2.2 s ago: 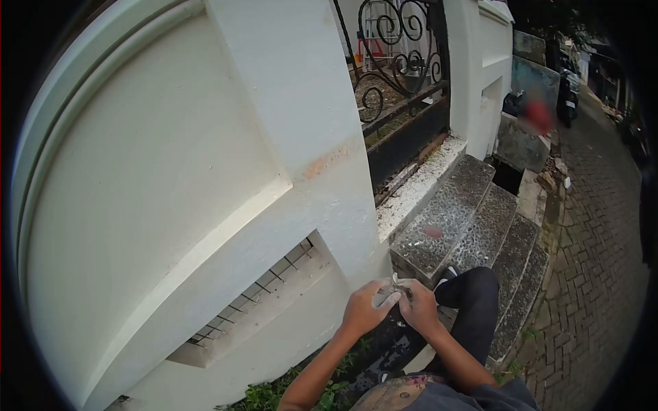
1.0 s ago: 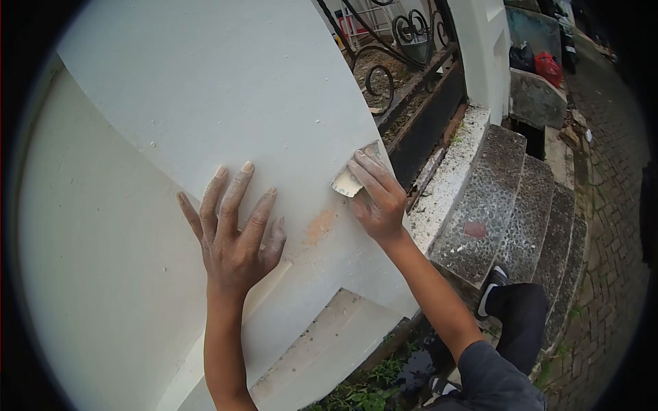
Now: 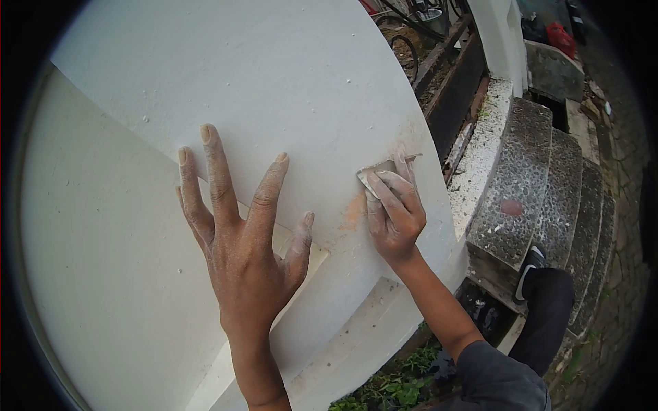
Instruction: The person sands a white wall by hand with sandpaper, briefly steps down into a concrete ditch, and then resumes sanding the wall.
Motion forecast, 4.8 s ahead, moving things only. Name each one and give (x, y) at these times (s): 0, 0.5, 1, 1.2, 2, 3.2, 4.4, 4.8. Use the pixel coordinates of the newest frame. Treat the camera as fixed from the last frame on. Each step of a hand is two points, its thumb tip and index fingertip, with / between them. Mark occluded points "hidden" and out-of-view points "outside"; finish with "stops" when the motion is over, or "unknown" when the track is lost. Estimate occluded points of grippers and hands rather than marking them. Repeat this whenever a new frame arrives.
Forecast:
folded piece of sandpaper: (387, 172) (387, 192) (390, 151) (350, 212) (368, 183) (350, 209) (330, 220) (351, 239)
left hand: (289, 221)/(283, 169) (293, 224)/(292, 172) (286, 241)/(288, 172) (279, 237)/(292, 176) (275, 237)/(287, 176) (277, 236)/(294, 181) (260, 217)/(240, 154) (255, 228)/(243, 161)
right hand: (373, 192)/(369, 176) (367, 218)/(365, 201) (377, 175)/(370, 157) (338, 242)/(323, 233) (340, 236)/(325, 223) (348, 234)/(331, 222) (326, 259)/(310, 247) (335, 262)/(321, 253)

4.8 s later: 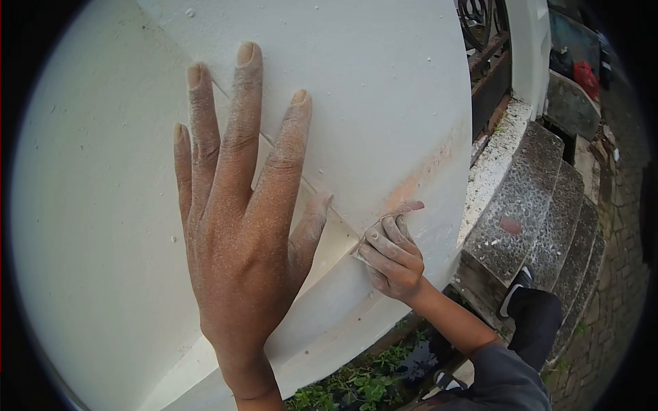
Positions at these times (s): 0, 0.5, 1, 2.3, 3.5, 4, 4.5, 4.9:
folded piece of sandpaper: (383, 229) (383, 223) (380, 212) (385, 210) (384, 217) (371, 192) (382, 188) (376, 172)
left hand: (287, 198)/(309, 106) (289, 203)/(318, 114) (296, 203)/(329, 116) (254, 202)/(319, 126) (237, 210)/(303, 113) (252, 209)/(320, 122) (255, 211)/(322, 128) (274, 205)/(334, 134)
right hand: (361, 252)/(348, 239) (364, 254)/(350, 242) (364, 249)/(354, 236) (360, 241)/(346, 226) (363, 244)/(351, 233) (357, 231)/(342, 210) (366, 221)/(354, 206) (357, 215)/(341, 195)

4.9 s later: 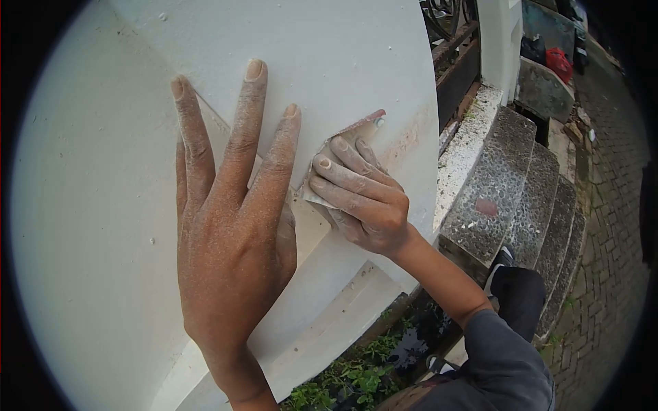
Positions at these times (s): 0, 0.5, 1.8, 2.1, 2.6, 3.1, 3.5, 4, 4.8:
folded piece of sandpaper: (342, 159) (355, 216) (356, 171) (354, 173) (371, 210) (341, 182) (364, 218) (348, 172) (352, 208)
left hand: (245, 198)/(297, 124) (224, 205)/(300, 131) (247, 203)/(316, 129) (247, 208)/(315, 131) (256, 202)/(316, 128) (273, 191)/(321, 130) (281, 190)/(318, 131) (267, 191)/(317, 132) (241, 218)/(317, 132)
right hand: (327, 202)/(309, 183) (344, 240)/(331, 231) (348, 205)/(336, 191) (343, 211)/(333, 193) (357, 237)/(349, 225) (335, 227)/(323, 212) (350, 240)/(341, 229) (338, 207)/(329, 195) (347, 241)/(336, 229)

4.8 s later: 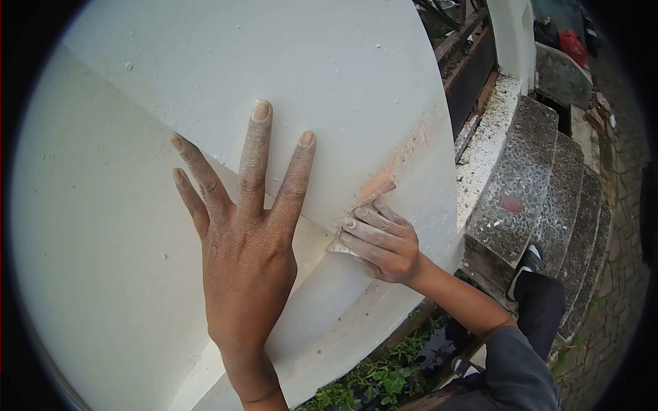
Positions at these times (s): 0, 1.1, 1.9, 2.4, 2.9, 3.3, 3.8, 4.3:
folded piece of sandpaper: (359, 217) (339, 205) (331, 198) (350, 217) (328, 191) (353, 202) (340, 188) (349, 197)
left hand: (242, 234)/(306, 146) (235, 228)/(312, 148) (206, 226)/(249, 130) (209, 232)/(244, 127) (208, 229)/(229, 126) (220, 232)/(244, 130) (230, 221)/(243, 127) (233, 218)/(216, 122)
right hand: (356, 251)/(343, 239) (334, 243)/(317, 234) (328, 240)/(306, 227) (340, 250)/(321, 240) (320, 238)/(297, 226) (343, 241)/(324, 234) (326, 231)/(307, 227) (331, 234)/(311, 233)

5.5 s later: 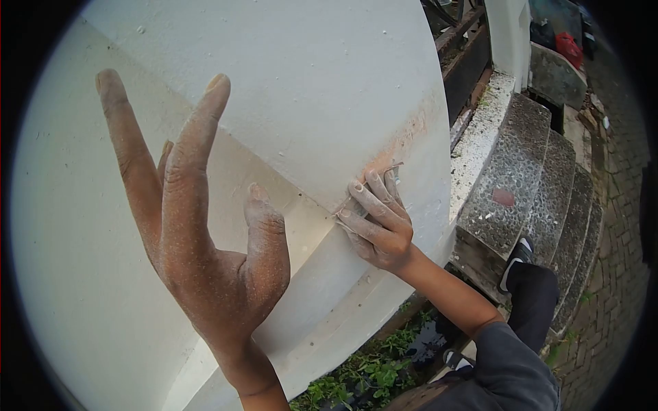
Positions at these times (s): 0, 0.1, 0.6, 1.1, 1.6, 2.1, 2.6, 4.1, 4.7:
folded piece of sandpaper: (366, 194) (343, 168) (386, 195) (415, 206) (386, 162) (379, 151) (415, 119) (374, 163) (377, 157)
left hand: (237, 192)/(222, 85) (240, 188)/(230, 86) (259, 189)/(284, 113) (274, 201)/(303, 122) (273, 202)/(302, 120) (276, 202)/(302, 125) (278, 197)/(301, 125) (270, 199)/(306, 128) (271, 199)/(311, 128)
right hand: (342, 224)/(332, 215) (315, 206)/(302, 193) (372, 221)/(360, 210) (441, 184)/(422, 170) (372, 181)/(373, 168) (350, 182)/(347, 166) (384, 149)/(384, 131) (351, 194)/(343, 183) (354, 184)/(349, 172)

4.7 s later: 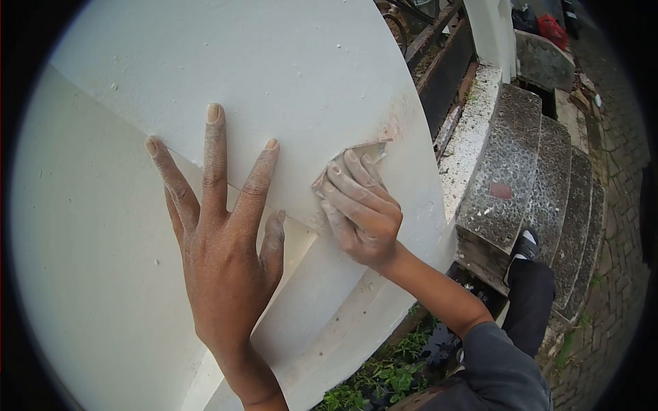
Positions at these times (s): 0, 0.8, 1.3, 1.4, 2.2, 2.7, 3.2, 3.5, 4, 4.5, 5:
folded piece of sandpaper: (349, 170) (404, 132) (362, 191) (399, 147) (354, 195) (318, 256) (359, 191) (355, 190) (378, 163) (338, 228) (424, 118)
right hand: (329, 198)/(322, 187) (362, 179)/(359, 168) (352, 221)/(343, 216) (370, 183)/(365, 174) (347, 225)/(337, 218) (322, 275)/(311, 270) (340, 225)/(334, 215) (326, 252)/(315, 247) (364, 191)/(356, 181) (345, 255)/(337, 255) (401, 140)/(401, 132)

